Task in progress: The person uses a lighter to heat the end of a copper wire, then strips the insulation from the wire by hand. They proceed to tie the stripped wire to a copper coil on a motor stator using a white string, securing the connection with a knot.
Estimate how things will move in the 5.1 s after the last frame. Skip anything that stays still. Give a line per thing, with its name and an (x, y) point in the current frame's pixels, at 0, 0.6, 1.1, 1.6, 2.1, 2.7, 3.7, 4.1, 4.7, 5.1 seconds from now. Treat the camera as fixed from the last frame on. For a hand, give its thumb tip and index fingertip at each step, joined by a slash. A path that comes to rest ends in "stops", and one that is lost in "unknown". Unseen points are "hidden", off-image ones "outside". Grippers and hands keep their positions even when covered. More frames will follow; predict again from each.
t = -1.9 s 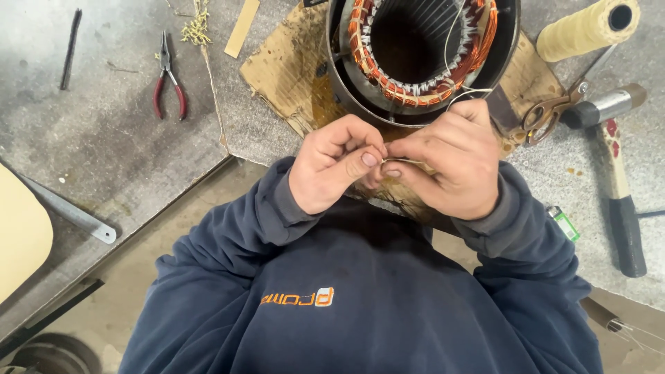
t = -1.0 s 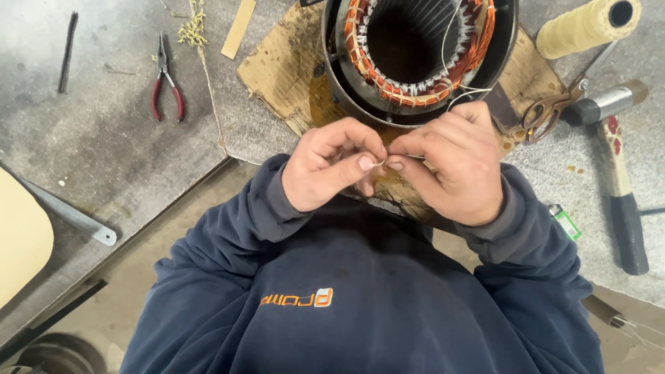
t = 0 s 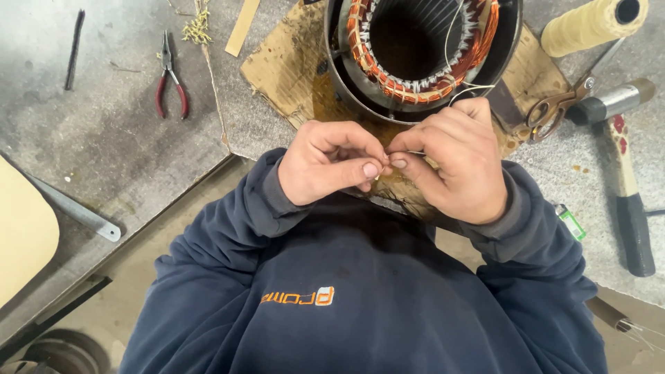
white lacing string: (407, 153) (399, 151) (404, 152) (397, 151) (387, 153) (394, 137) (392, 127) (380, 127) (378, 155) (380, 148)
left hand: (373, 168)/(382, 160) (372, 163)/(369, 147) (381, 163)/(380, 147) (378, 159)/(375, 147) (381, 158)/(377, 150) (385, 137)/(391, 126) (378, 145)/(382, 127) (375, 138)/(377, 131) (368, 154)/(369, 142) (373, 157)/(374, 147)
right hand: (393, 156)/(397, 149) (390, 154)/(398, 148) (394, 154)/(400, 149) (392, 152)/(400, 146) (395, 154)/(403, 143) (401, 143)/(416, 134) (403, 130)/(414, 125) (395, 131)/(398, 128) (379, 151)/(382, 133) (381, 150)/(386, 139)

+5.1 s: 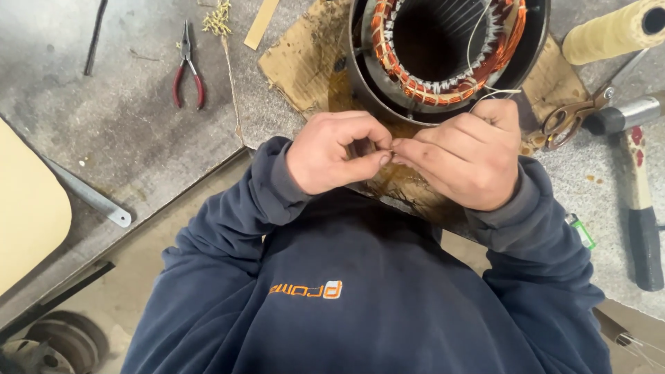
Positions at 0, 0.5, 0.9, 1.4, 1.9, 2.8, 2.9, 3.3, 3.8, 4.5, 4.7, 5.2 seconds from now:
white lacing string: (393, 152) (400, 153) (411, 160) (401, 165) (397, 167) (389, 170) (388, 172) (386, 175) (395, 166) (393, 172) (394, 171) (399, 173)
left hand: (386, 160)/(387, 150) (390, 151)/(386, 145) (395, 160)/(392, 150) (388, 164)/(393, 156) (390, 173)/(390, 161) (381, 163)/(388, 159) (383, 167)/(389, 162) (384, 174)/(388, 168) (381, 170)/(382, 166) (387, 164)/(389, 161) (386, 160)/(387, 158) (388, 172)/(387, 168)
right hand: (394, 153)/(399, 143) (409, 158)/(407, 145) (408, 164)/(415, 152) (405, 166)/(407, 161) (404, 169)/(405, 161) (395, 166)/(403, 160) (395, 167)/(403, 161) (400, 165)/(402, 163) (408, 171)/(415, 164) (395, 165)/(406, 161) (395, 169)/(407, 162) (410, 173)/(413, 165)

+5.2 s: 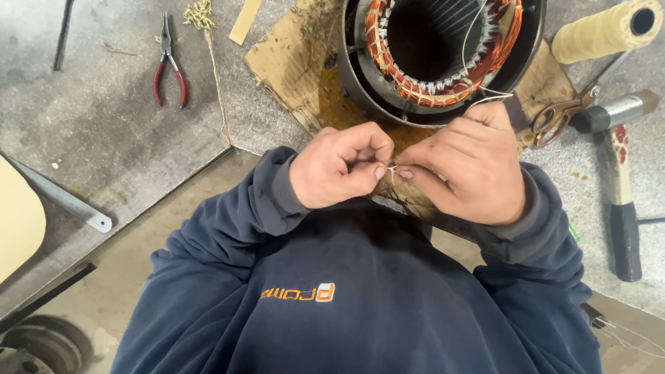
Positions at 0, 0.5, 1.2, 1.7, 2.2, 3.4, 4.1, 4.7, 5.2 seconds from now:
white lacing string: (393, 169) (393, 165) (396, 169) (393, 166) (392, 158) (462, 154) (492, 134) (498, 139) (486, 170)
left hand: (382, 168)/(380, 164) (383, 167)/(383, 164) (372, 162)/(374, 160) (370, 154)/(372, 153) (377, 160)/(378, 137) (386, 155)/(407, 154) (396, 158)/(425, 155) (423, 190)/(438, 187) (396, 192)/(422, 196)
right hand: (404, 169)/(408, 161) (399, 173)/(405, 161) (411, 173)/(416, 163) (415, 174)/(418, 168) (413, 163)/(415, 155) outside outside (510, 186)/(523, 174) (494, 146)/(514, 122)

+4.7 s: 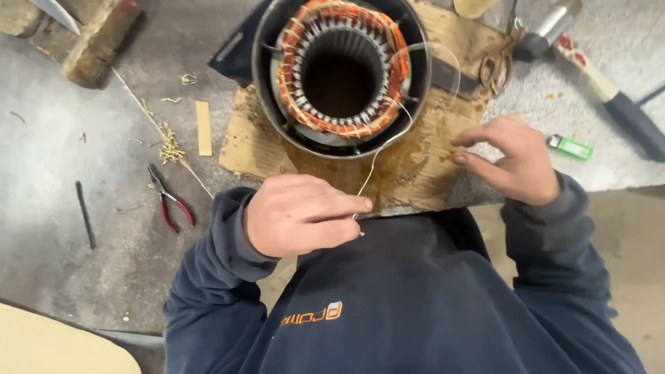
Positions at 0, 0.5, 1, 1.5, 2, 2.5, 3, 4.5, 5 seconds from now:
white lacing string: (376, 158) (395, 178) (388, 178) (407, 163) (402, 167) (399, 160) (403, 176) (448, 133) (452, 137)
left hand: (348, 227)/(350, 222) (334, 237)/(347, 233) (326, 210)/(332, 210) (367, 201)/(378, 180) (381, 212)/(391, 182) (381, 219)/(392, 211) (396, 217)/(408, 206) (427, 151)/(441, 122) (441, 152)/(456, 125)
right hand: (455, 158)/(458, 142) (428, 130)/(428, 104) (434, 143)/(424, 133) (568, 162)/(564, 157) (502, 165)/(493, 164) (425, 170)/(415, 162) (408, 237)/(432, 203) unknown

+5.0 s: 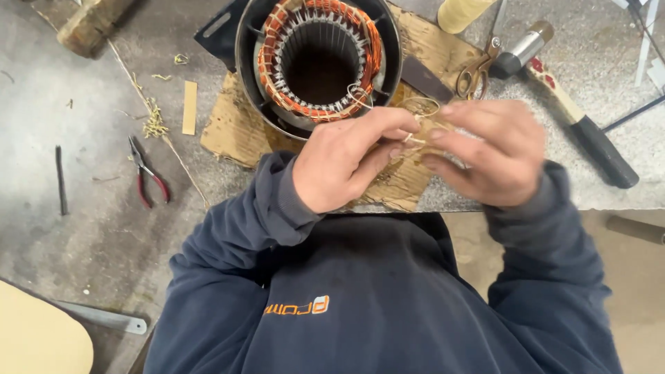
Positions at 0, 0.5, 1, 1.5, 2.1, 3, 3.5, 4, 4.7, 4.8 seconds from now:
white lacing string: (412, 138) (408, 135) (410, 137) (411, 143) (411, 139) (407, 144) (398, 139) (379, 148) stops
left hand: (400, 152)/(412, 124) (405, 144)/(415, 119) (391, 151)/(399, 136) (397, 150)/(399, 130) (401, 145)/(401, 133) (398, 154)/(397, 143) (393, 148)/(374, 139) (377, 167)/(374, 148) (371, 167)/(367, 154) (371, 166)/(368, 154)
right hand: (426, 150)/(443, 134) (412, 148)/(416, 134) (424, 133)/(428, 125) (422, 141)/(422, 129) (420, 131)/(419, 117) (413, 135)/(417, 126) (408, 131)/(413, 125) (387, 156)/(393, 147) stops

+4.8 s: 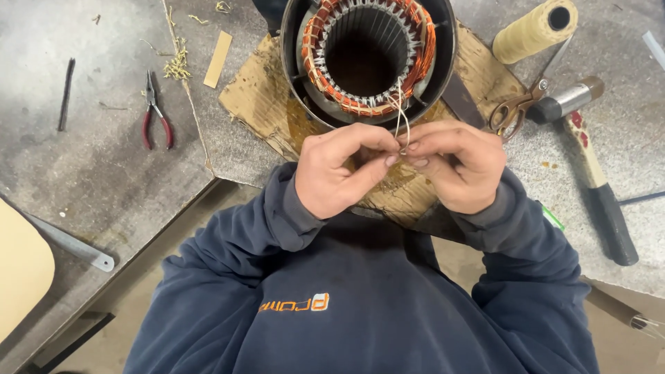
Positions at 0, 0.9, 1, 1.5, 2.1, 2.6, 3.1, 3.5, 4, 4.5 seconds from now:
white lacing string: (405, 137) (391, 128) (388, 128) (384, 131) (385, 139) (386, 135) (391, 133) (385, 134) (389, 135) (394, 140)
right hand: (410, 152)/(418, 148) (402, 141)/(419, 125) (402, 141)/(412, 125) (400, 145)/(403, 132) (397, 159)/(397, 144) (401, 151)/(400, 143) (397, 147)/(403, 137) (397, 149)/(400, 139) (398, 148)/(404, 139) (398, 152)/(407, 146)

